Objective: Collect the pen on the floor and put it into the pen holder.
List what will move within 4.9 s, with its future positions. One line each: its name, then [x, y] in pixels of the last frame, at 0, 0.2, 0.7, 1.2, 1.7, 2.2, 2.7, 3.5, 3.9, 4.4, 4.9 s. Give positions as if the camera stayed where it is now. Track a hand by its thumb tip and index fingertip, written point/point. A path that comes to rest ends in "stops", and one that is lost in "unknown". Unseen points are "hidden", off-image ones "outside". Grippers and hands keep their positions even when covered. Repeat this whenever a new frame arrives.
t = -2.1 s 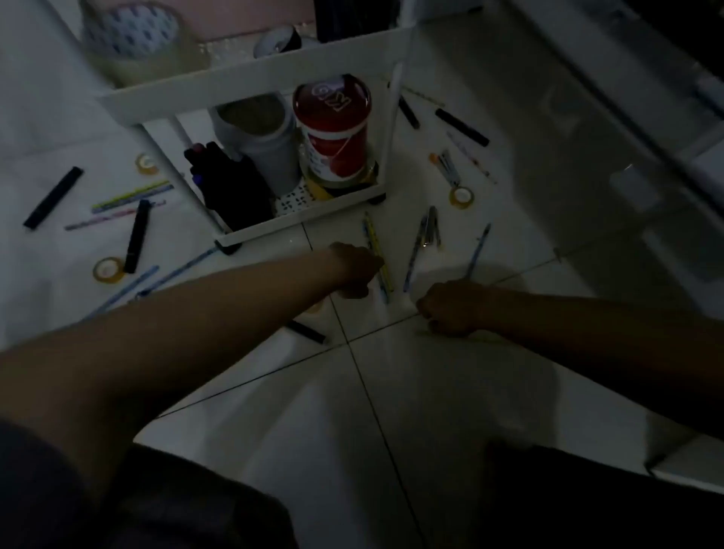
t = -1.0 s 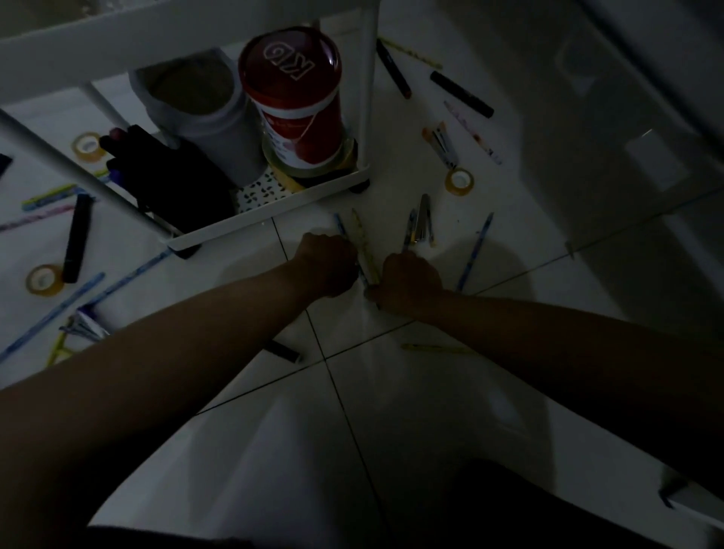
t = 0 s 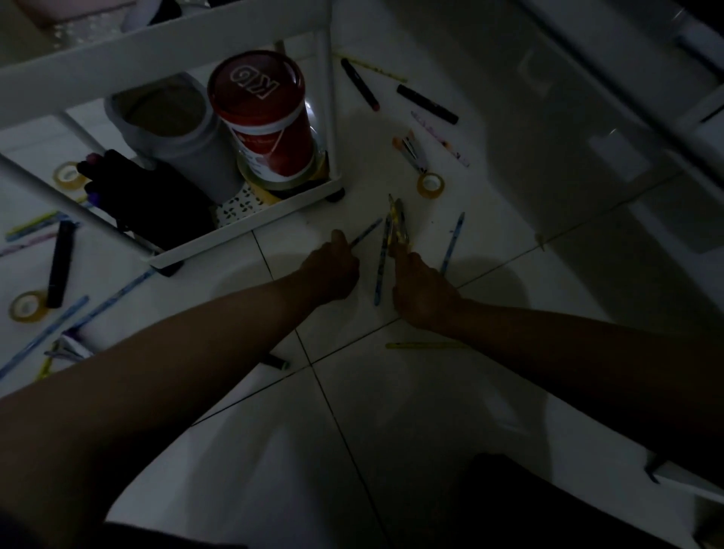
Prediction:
blue patterned pencil: [351, 245] [369, 247] [388, 259] [361, 242] [339, 211] [255, 168] [196, 147] [177, 83] outside hidden hidden
yellow patterned pencil: [399, 235] [406, 249] [436, 254] [447, 243] [402, 222] [298, 204] [216, 227] [216, 101] outside outside outside
blue patterned pencil: [382, 260] [382, 260] [388, 247] [372, 236] [337, 208] [220, 170] [107, 154] [66, 62] hidden hidden hidden
blue patterned pencil: [452, 246] [452, 246] [452, 246] [436, 240] [387, 218] [297, 228] [216, 111] [197, 81] outside hidden outside
left hand: [354, 257]/[333, 237] [376, 266]/[354, 239] [382, 278]/[367, 268] [356, 261]/[344, 256] [355, 218]/[351, 232] [289, 189]/[297, 207] [236, 160]/[237, 191] [230, 99]/[214, 65] [217, 6]/outside outside outside
right hand: [392, 282]/[396, 241] [397, 298]/[398, 259] [429, 285]/[427, 259] [434, 277]/[442, 245] [398, 262]/[398, 239] [292, 275]/[295, 265] outside [159, 11]/[164, 41] outside unknown

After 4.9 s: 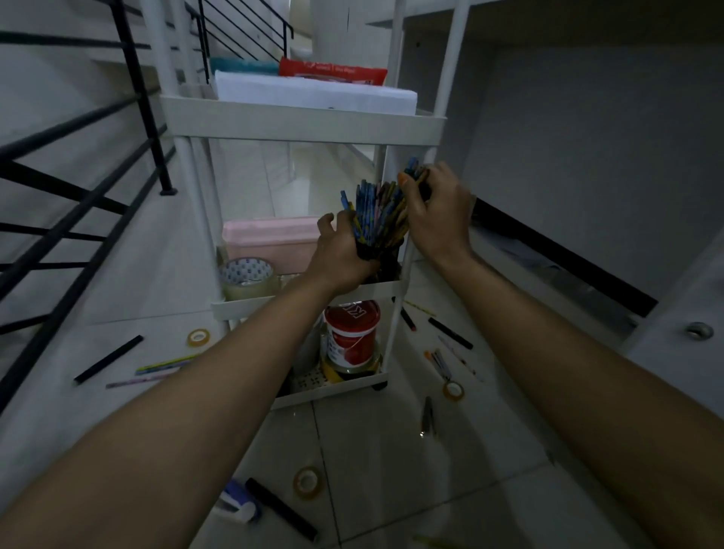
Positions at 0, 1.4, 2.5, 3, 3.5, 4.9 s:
yellow pencil: [436, 542] [436, 542] [436, 542] [458, 428] [456, 361] [427, 336]
pink patterned pencil: [460, 359] [460, 359] [460, 359] [460, 359] hidden [446, 345]
left hand: [381, 263]/[353, 213] [379, 288]/[375, 277] [419, 426]/[412, 411] [424, 405]/[410, 389] [430, 368]/[426, 362] [430, 357]/[424, 352]
right hand: [405, 177]/[409, 194] [391, 231]/[406, 210] [459, 548]/[444, 509] [446, 424]/[450, 434] [441, 352]/[443, 365] [454, 357]/[455, 359]

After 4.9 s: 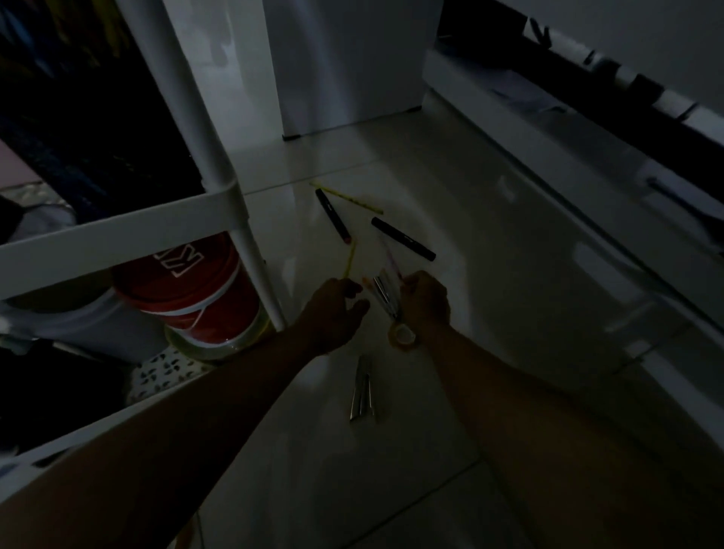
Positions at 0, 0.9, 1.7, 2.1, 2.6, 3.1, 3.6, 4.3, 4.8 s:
yellow pencil: [346, 274] [331, 240] [334, 242] [321, 238] [52, 292] hidden hidden hidden hidden
pink patterned pencil: [394, 264] [344, 237] [347, 244] [352, 226] [328, 232] [154, 156] [82, 105] [30, 4] hidden
yellow pencil with dark markings: [347, 198] [347, 198] [352, 200] [373, 213] [379, 225] [79, 313] hidden hidden hidden
left hand: [364, 297]/[357, 285] [347, 249]/[348, 258] [348, 258]/[354, 267] [350, 247]/[358, 252] [301, 263]/[324, 199] [159, 203]/[181, 242] [62, 180]/[126, 253] outside/[85, 264] outside
right hand: [405, 282]/[408, 281] [366, 240]/[368, 227] [366, 214]/[365, 214] [380, 235]/[382, 207] [365, 262]/[379, 262] [218, 320]/[201, 314] [179, 181]/[162, 182] outside unknown

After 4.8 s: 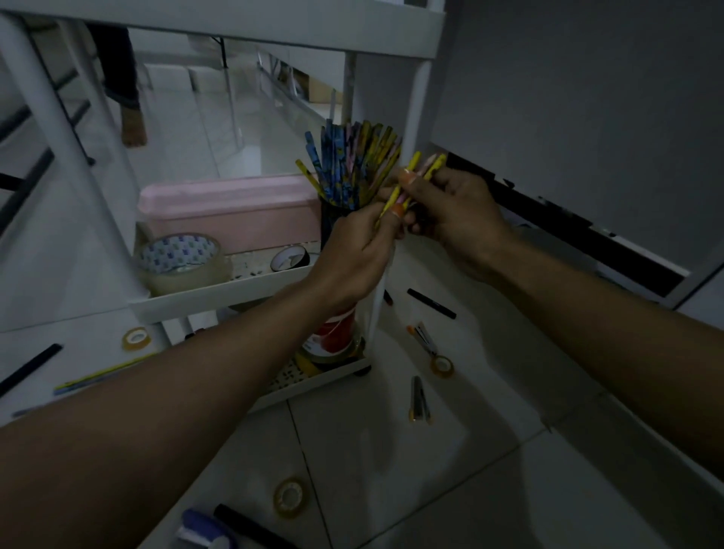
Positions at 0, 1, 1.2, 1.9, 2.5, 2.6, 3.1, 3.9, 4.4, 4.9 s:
yellow pencil: [397, 190] [362, 124] [359, 138] hidden hidden hidden hidden hidden hidden hidden
pink patterned pencil: [412, 188] [382, 121] [370, 138] hidden hidden hidden hidden hidden hidden hidden
yellow pencil with dark markings: [421, 185] [391, 121] [374, 141] hidden hidden hidden hidden hidden hidden hidden
left hand: [395, 205]/[409, 233] [301, 193]/[309, 157] [306, 201]/[310, 156] [328, 213]/[324, 158] [330, 220]/[319, 207] [348, 244]/[339, 238] [377, 359]/[370, 352] [329, 448]/[328, 433] [192, 518]/[194, 491] [77, 507]/[72, 495]
right hand: [403, 178]/[391, 185] [378, 94]/[376, 105] [358, 113]/[356, 125] [334, 143]/[354, 72] [361, 171]/[365, 160] [375, 210]/[376, 207] [424, 386]/[424, 373] [368, 446]/[364, 436] [261, 504]/[260, 492] [139, 498]/[132, 481]

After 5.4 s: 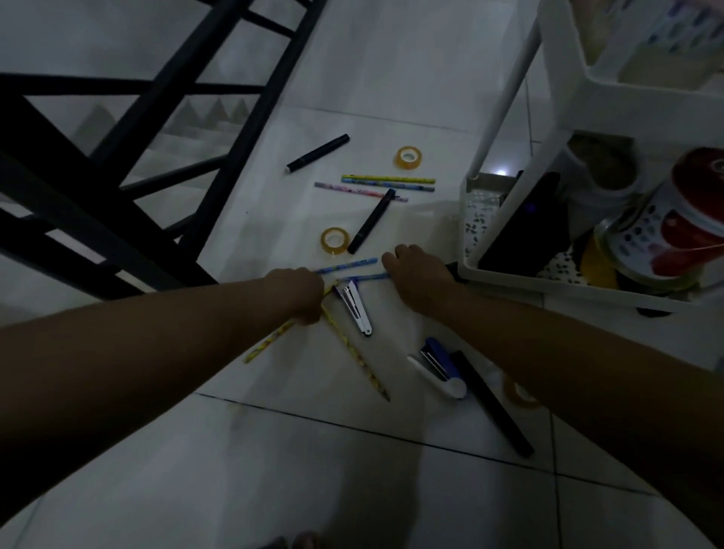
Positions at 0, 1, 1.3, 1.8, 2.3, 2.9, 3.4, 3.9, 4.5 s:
dark blue patterned pencil: [379, 276] [355, 254] [357, 262] [370, 258] [389, 261] [403, 271] [398, 271] [393, 285] [375, 264]
light blue patterned pencil: [337, 267] [337, 267] [321, 270] [335, 261] [366, 262] [382, 267] [387, 263] [389, 280] [378, 273]
bright yellow patterned pencil: [278, 332] [300, 340] [306, 341] [312, 338] [303, 346] [328, 298] [362, 271] [375, 265] [382, 261]
yellow-orange patterned pencil: [355, 352] [355, 352] [362, 358] [349, 357] [327, 356] [332, 308] [367, 276] [377, 269] [381, 264]
left hand: [309, 312]/[303, 297] [339, 319]/[305, 310] [350, 320]/[325, 328] [344, 326]/[326, 328] [334, 327]/[315, 331] [333, 285]/[347, 297] [406, 237]/[379, 254] [404, 236]/[396, 265] [401, 234]/[404, 260]
right hand: [399, 275]/[390, 258] [364, 265]/[353, 239] [364, 265]/[366, 254] [385, 269]/[381, 255] [407, 290]/[404, 283] [388, 286]/[400, 306] [389, 285]/[395, 284] [379, 310]/[387, 324] [391, 324]/[384, 318]

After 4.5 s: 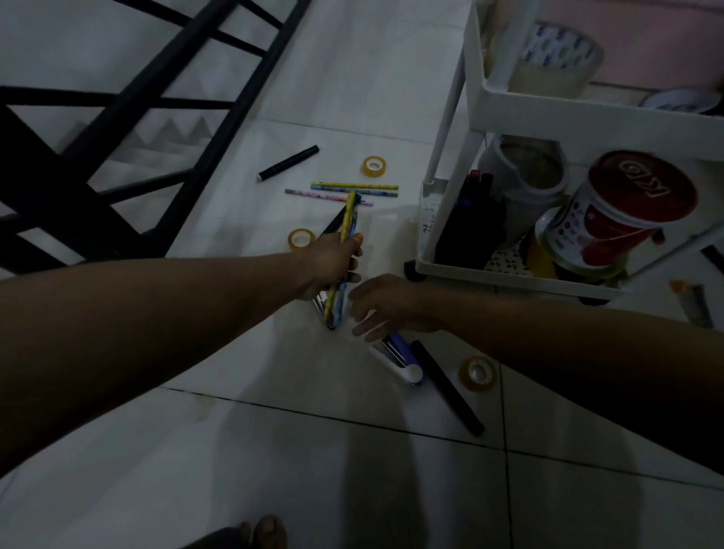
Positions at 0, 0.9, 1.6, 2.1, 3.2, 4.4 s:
dark blue patterned pencil: [345, 266] [448, 241] outside outside outside hidden
light blue patterned pencil: [344, 272] [447, 241] outside hidden outside hidden
bright yellow patterned pencil: [340, 256] [441, 232] outside outside outside hidden
yellow-orange patterned pencil: [342, 259] [442, 235] outside outside outside hidden
left hand: [359, 231]/[362, 256] [446, 297]/[440, 288] outside outside outside outside
right hand: [351, 315]/[346, 311] [433, 231]/[435, 250] outside unknown

